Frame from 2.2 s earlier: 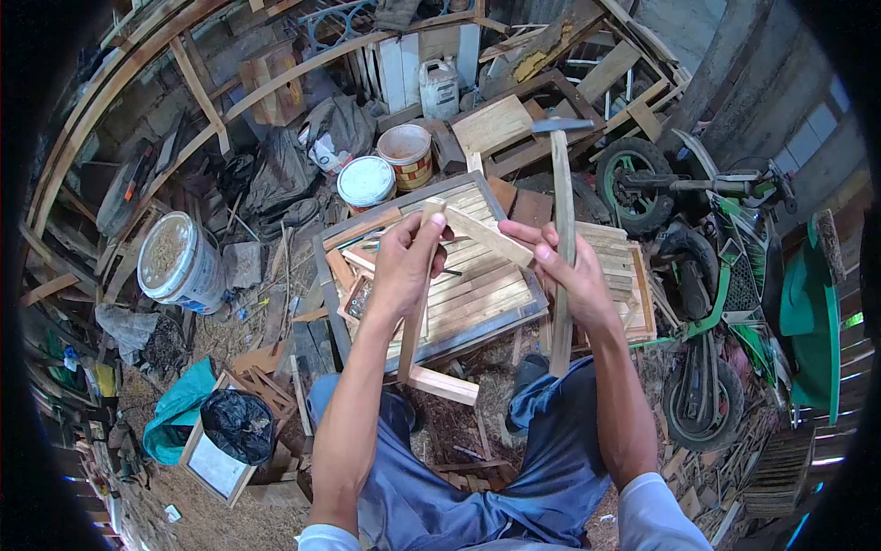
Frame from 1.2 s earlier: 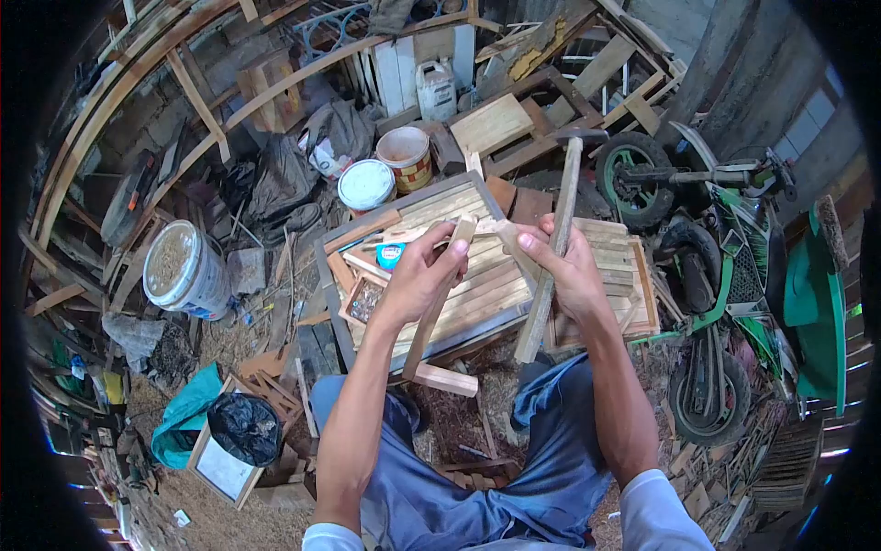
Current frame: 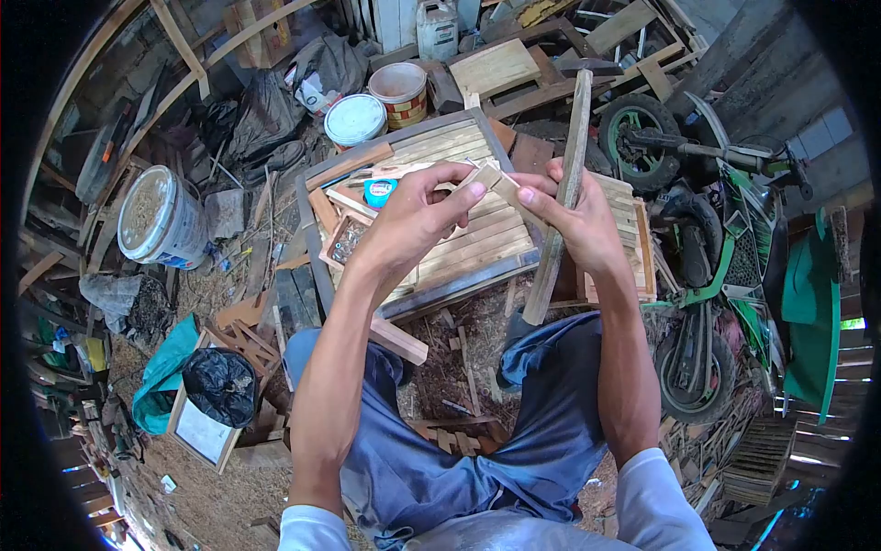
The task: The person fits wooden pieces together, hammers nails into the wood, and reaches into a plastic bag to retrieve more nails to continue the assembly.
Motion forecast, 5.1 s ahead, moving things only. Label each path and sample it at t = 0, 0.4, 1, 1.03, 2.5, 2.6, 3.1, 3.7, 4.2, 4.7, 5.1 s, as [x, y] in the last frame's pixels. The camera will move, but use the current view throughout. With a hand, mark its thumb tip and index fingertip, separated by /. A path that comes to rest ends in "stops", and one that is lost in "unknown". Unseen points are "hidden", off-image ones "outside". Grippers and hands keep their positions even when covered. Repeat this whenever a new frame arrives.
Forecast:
L-shaped wooden frame piece: [429, 237] [430, 240] [433, 240] [434, 239] [424, 241] [415, 235] [398, 237] [406, 232] [402, 234] [400, 237] [397, 243]
short wooden block: [519, 200] [517, 200] [521, 202] [522, 202] [523, 164] [515, 169] [498, 167] [517, 171] [512, 172] [507, 175] [504, 177]
left hand: [484, 185]/[483, 188] [489, 187]/[488, 185] [494, 186]/[490, 191] [494, 186]/[490, 191] [477, 171]/[470, 161] [468, 166]/[461, 153] [436, 161]/[448, 146] [447, 173]/[454, 150] [466, 181]/[458, 159] [460, 175]/[452, 159] [457, 169]/[453, 164]
right hand: [523, 189]/[545, 175] [521, 188]/[545, 175] [525, 190]/[548, 178] [525, 191]/[547, 178] [564, 162]/[569, 171] [555, 171]/[561, 170] [529, 193]/[550, 173] [541, 198]/[568, 167] [540, 195]/[568, 168] [535, 191]/[560, 166] [533, 194]/[557, 169]

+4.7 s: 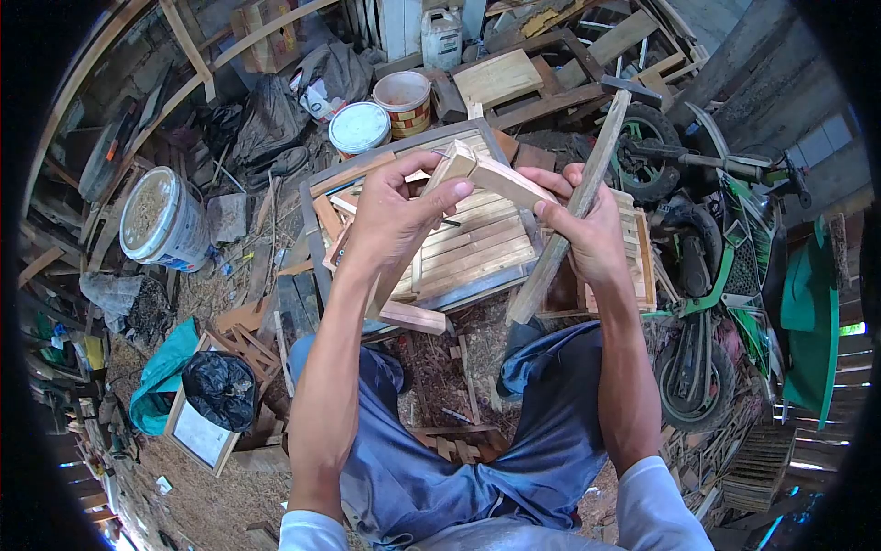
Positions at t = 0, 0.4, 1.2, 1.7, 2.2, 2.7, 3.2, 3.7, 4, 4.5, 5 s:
wooden-handled hammer: [582, 196] [579, 197] [576, 200] [578, 199] [574, 200] [595, 210] [591, 232] [578, 234] [577, 230] [577, 230] [622, 307]
L-shaped wooden frame piece: [407, 245] [404, 251] [402, 252] [402, 250] [400, 250] [444, 256] [512, 239] [506, 251] [511, 250] [504, 260] [492, 265]
short wooden block: [512, 186] [510, 187] [507, 186] [506, 184] [503, 187] [533, 216] [555, 236] [553, 247] [553, 247] [553, 248] [565, 258]
left hand: [467, 185]/[459, 169] [464, 179]/[460, 174] [466, 180]/[462, 173] [467, 175]/[463, 171] [467, 176]/[463, 174] [519, 211]/[508, 199] [558, 235]/[539, 218] [562, 242]/[545, 219] [565, 245]/[549, 219] [563, 253]/[548, 227] [570, 253]/[557, 226]
right hand: [540, 202]/[564, 177] [538, 205]/[562, 181] [536, 199]/[560, 182] [537, 200]/[560, 181] [531, 203]/[556, 187] [550, 232]/[575, 214] [561, 251]/[575, 231] [559, 257]/[564, 233] [559, 253]/[564, 230] [560, 249]/[567, 232] [616, 315]/[614, 306]

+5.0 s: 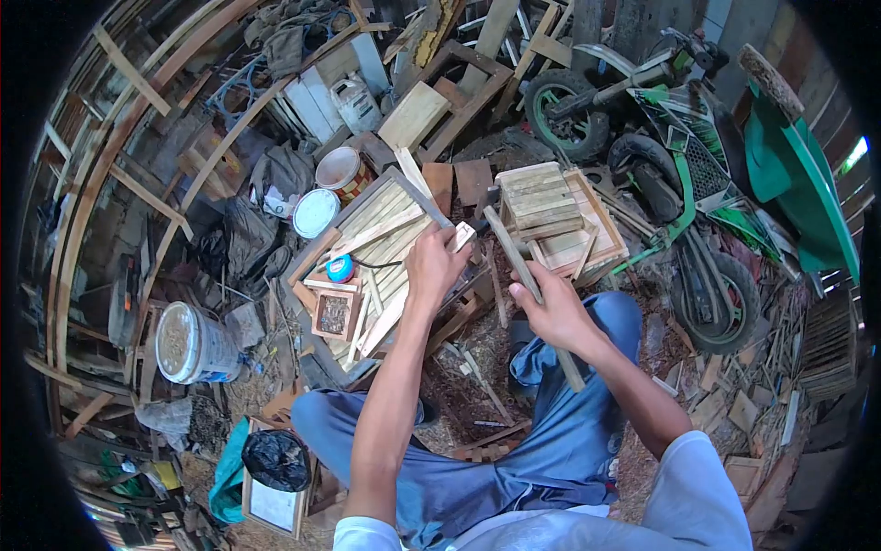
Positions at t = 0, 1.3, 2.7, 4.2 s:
wooden-handled hammer: [523, 273] [510, 265] [503, 263] [516, 237]
right hand: [516, 283]/[520, 274] [516, 285]/[525, 278] [508, 281]/[523, 277] [510, 249]/[522, 246]

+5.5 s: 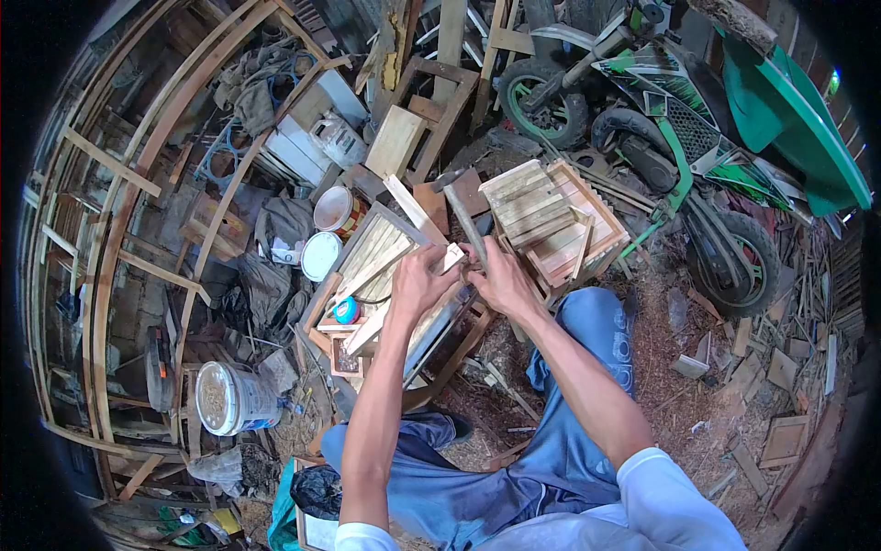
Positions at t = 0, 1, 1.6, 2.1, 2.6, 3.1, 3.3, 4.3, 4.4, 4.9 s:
wooden-handled hammer: [474, 237] [463, 239] [464, 238] [465, 242] [463, 241] [466, 238] [467, 238] [447, 278] [446, 271] [453, 279]
short wooden block: [464, 270] [456, 275] [457, 277] [458, 277] [456, 277] [453, 276] [453, 278] [445, 281] stops
left hand: [458, 269]/[444, 251] [450, 277]/[435, 260] [449, 276]/[438, 255] [447, 277]/[437, 260] [448, 278]/[436, 259] [444, 277]/[432, 261] [446, 277]/[433, 260] [445, 274]/[423, 271] stops
right hand: [475, 273]/[477, 251] [465, 271]/[469, 252] [464, 271]/[468, 253] [469, 272]/[465, 245] [464, 270]/[469, 253] [459, 274]/[472, 258] [459, 274]/[472, 257] [453, 298]/[469, 288] [454, 301]/[470, 291] [463, 300]/[478, 292]

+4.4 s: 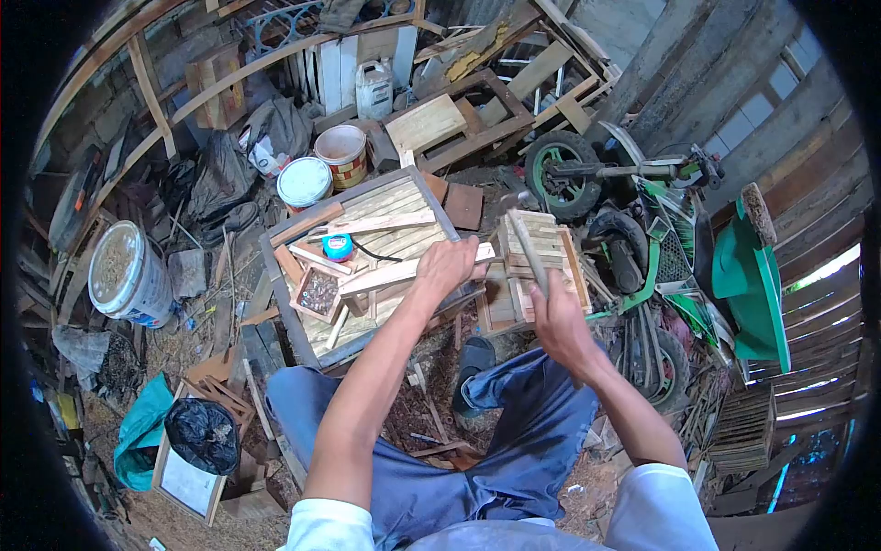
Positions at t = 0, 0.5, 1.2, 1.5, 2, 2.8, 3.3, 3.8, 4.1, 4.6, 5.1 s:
wooden-handled hammer: [534, 264] [525, 274] [533, 266] [527, 280] [539, 263] [527, 283] [544, 255] [524, 283] [529, 284] [539, 251] [523, 285]
right hand: [532, 291]/[541, 290] [528, 294]/[539, 294] [536, 289]/[548, 292] [535, 301]/[547, 300] [540, 287]/[551, 293] [535, 303]/[546, 306] [537, 293]/[549, 295] [530, 304]/[544, 307] [535, 304]/[546, 306] [543, 280]/[555, 289] [529, 309]/[539, 308]

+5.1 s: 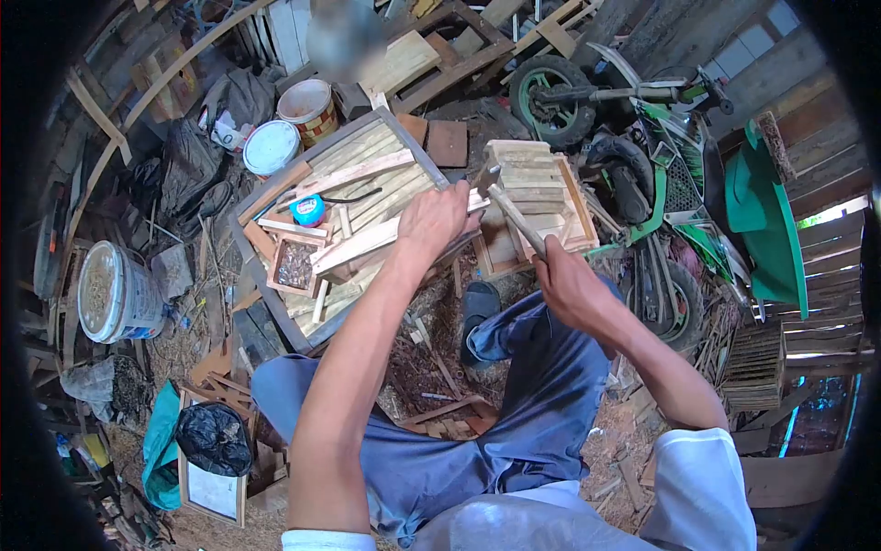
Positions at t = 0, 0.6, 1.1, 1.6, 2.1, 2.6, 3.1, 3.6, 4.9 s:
wooden-handled hammer: [524, 227] [556, 190] [528, 222] [552, 188] [522, 227] [552, 182] [525, 231] [554, 200] [524, 228]
right hand: [535, 256]/[547, 253] [547, 236]/[558, 239] [545, 254]/[558, 250] [549, 234]/[561, 236] [533, 257]/[544, 251] [557, 221]/[568, 228] [540, 254]/[550, 255] [555, 238]/[566, 246] [536, 254]/[547, 253]

